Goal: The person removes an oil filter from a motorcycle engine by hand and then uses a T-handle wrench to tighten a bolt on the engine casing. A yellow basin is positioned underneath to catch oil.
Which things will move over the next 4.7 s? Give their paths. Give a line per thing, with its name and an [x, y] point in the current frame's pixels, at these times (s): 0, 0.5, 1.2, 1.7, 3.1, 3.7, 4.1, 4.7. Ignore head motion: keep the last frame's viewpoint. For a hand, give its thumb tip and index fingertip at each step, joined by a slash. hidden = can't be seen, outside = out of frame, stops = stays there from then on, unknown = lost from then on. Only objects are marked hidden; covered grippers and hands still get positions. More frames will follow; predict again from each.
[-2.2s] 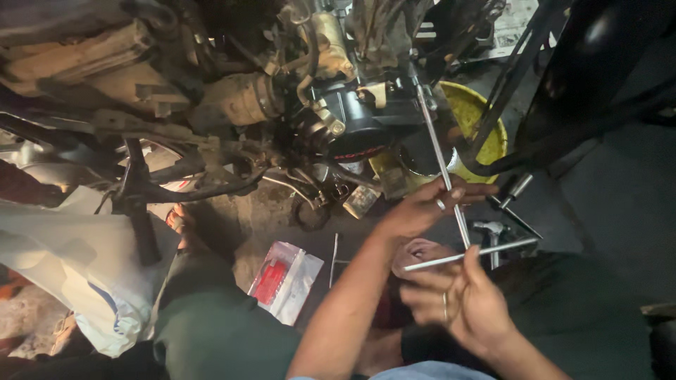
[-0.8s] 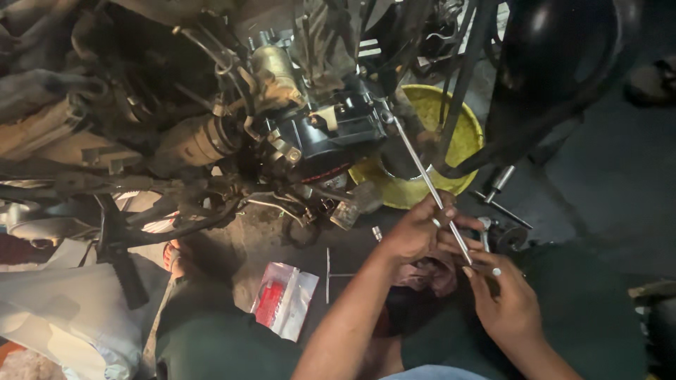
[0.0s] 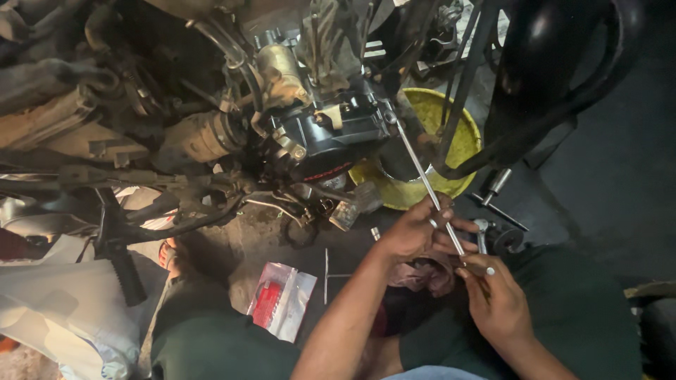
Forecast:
long steel T-handle wrench: [428, 187] [427, 192] [425, 190] [433, 191] [422, 193] [424, 195] [419, 187] [411, 200]
left hand: [446, 225]/[448, 211] [460, 241]/[491, 238] [442, 228]/[464, 224] [450, 223]/[461, 226] [435, 214]/[455, 202] [439, 214]/[455, 200] [440, 209]/[451, 202] [429, 219]/[433, 217]
right hand: [464, 272]/[467, 260] [493, 288]/[483, 277] [467, 341]/[464, 342] [469, 270]/[471, 249] [445, 338]/[444, 350] [438, 270]/[459, 237] [446, 242]/[441, 223] [434, 268]/[438, 234]

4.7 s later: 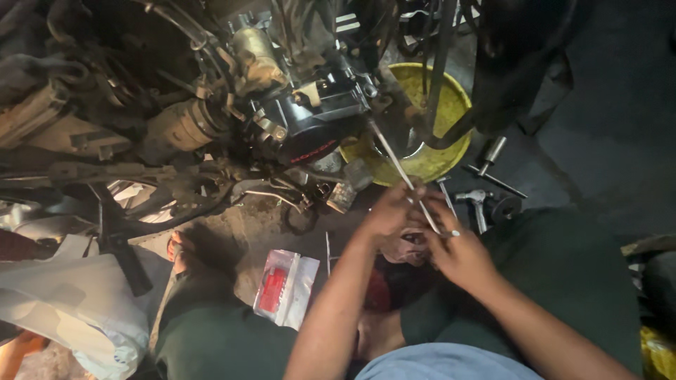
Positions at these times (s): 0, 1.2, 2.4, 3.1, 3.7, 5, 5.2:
long steel T-handle wrench: [401, 172] [407, 178] [399, 178] [398, 174] [402, 172] [385, 190] [390, 188]
left hand: [422, 190]/[427, 187] [431, 211]/[444, 210] [414, 206]/[426, 184] [417, 200]/[425, 186] [416, 192]/[427, 184] [401, 208]/[409, 201] [409, 206]/[413, 199]
right hand: [428, 236]/[430, 203] [441, 245]/[444, 234] [428, 302]/[414, 303] [412, 291]/[405, 272] [404, 245]/[416, 234] [424, 252]/[419, 233] [444, 239]/[444, 226]

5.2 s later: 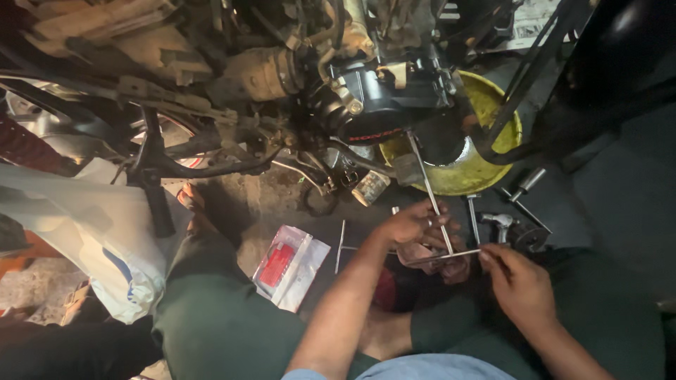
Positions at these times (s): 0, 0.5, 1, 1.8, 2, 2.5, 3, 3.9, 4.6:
left hand: [443, 216]/[447, 210] [452, 230]/[457, 228] [439, 216]/[444, 204] [439, 211]/[441, 199] [441, 213]/[442, 204] [443, 205]/[444, 196] [446, 206]/[450, 194] [450, 220]/[462, 223] [441, 202]/[451, 209]
right hand: [482, 257]/[485, 244] [471, 285]/[452, 260] [441, 309]/[424, 295] [433, 312]/[422, 295] [433, 314]/[422, 295] [458, 270]/[469, 257] [456, 262]/[454, 250] [442, 284]/[438, 267] [423, 273]/[426, 253]

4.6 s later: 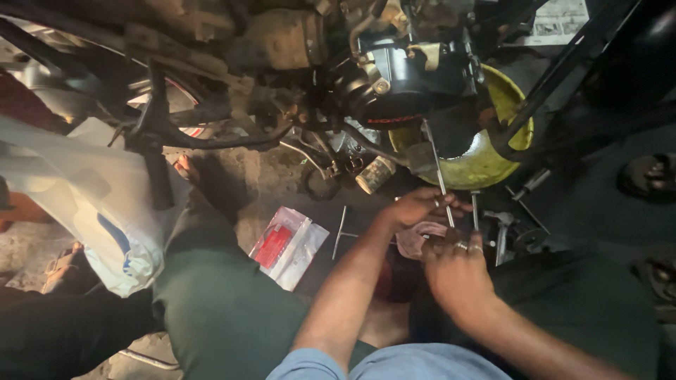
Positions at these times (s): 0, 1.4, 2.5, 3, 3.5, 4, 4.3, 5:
long steel T-handle wrench: [440, 182] [404, 190] [406, 192] [404, 189] [398, 191] [410, 192] [400, 185] [405, 194]
left hand: [448, 196]/[457, 203] [407, 208]/[413, 196] [417, 210]/[423, 206] [412, 227]/[420, 214] [405, 229]/[407, 212] [411, 225]/[421, 214] [409, 211]/[415, 204] [409, 218]/[413, 217]
right hand: [426, 265]/[431, 245] [395, 265]/[407, 249] [482, 200]/[488, 198] [463, 209]/[466, 206] [449, 250]/[463, 224] [421, 290]/[444, 254] [404, 309]/[386, 304] [418, 276]/[433, 260]

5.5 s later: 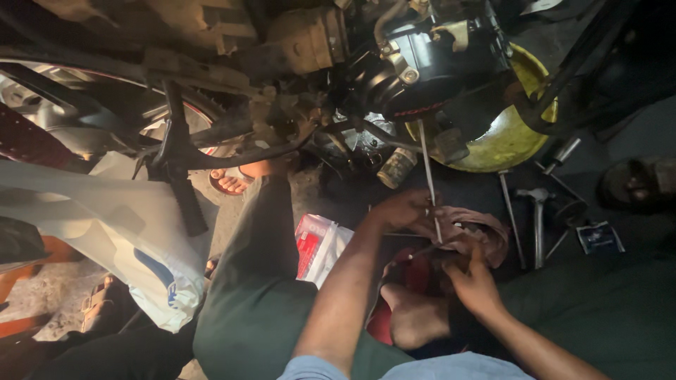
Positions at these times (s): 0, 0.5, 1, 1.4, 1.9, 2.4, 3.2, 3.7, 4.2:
long steel T-handle wrench: [430, 184] [437, 182] [441, 182] [439, 181] [440, 182] [445, 181] [438, 188] [441, 182] [428, 191]
left hand: [434, 217]/[442, 204] [446, 199]/[456, 190] [455, 224]/[464, 224] [448, 199]/[457, 196] [442, 192]/[451, 185] [462, 219]/[478, 214] [439, 197]/[455, 189] [450, 195]/[457, 182] [436, 189]/[433, 179]
right hand: [447, 261]/[467, 237] [453, 255]/[462, 212] [487, 255]/[490, 232] [442, 304]/[433, 315] [446, 285]/[442, 279] [462, 253]/[470, 223] [439, 296]/[424, 287] [441, 219]/[449, 205] [429, 243]/[437, 215]

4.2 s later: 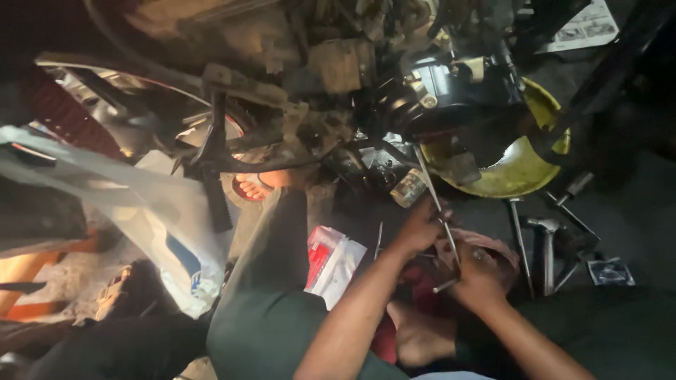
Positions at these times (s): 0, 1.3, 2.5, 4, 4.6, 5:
long steel T-handle wrench: [440, 214] [429, 210] [418, 206] [420, 205] [422, 202] [416, 204]
left hand: [448, 213]/[446, 203] [449, 253]/[461, 249] [427, 222]/[433, 214] [426, 206]/[425, 193] [429, 200]/[426, 188] [426, 201]/[424, 186]
right hand: [439, 266]/[448, 238] [480, 289]/[464, 267] [447, 298]/[445, 263] [412, 304]/[406, 287] [430, 265]/[429, 261] [429, 260]/[424, 267]

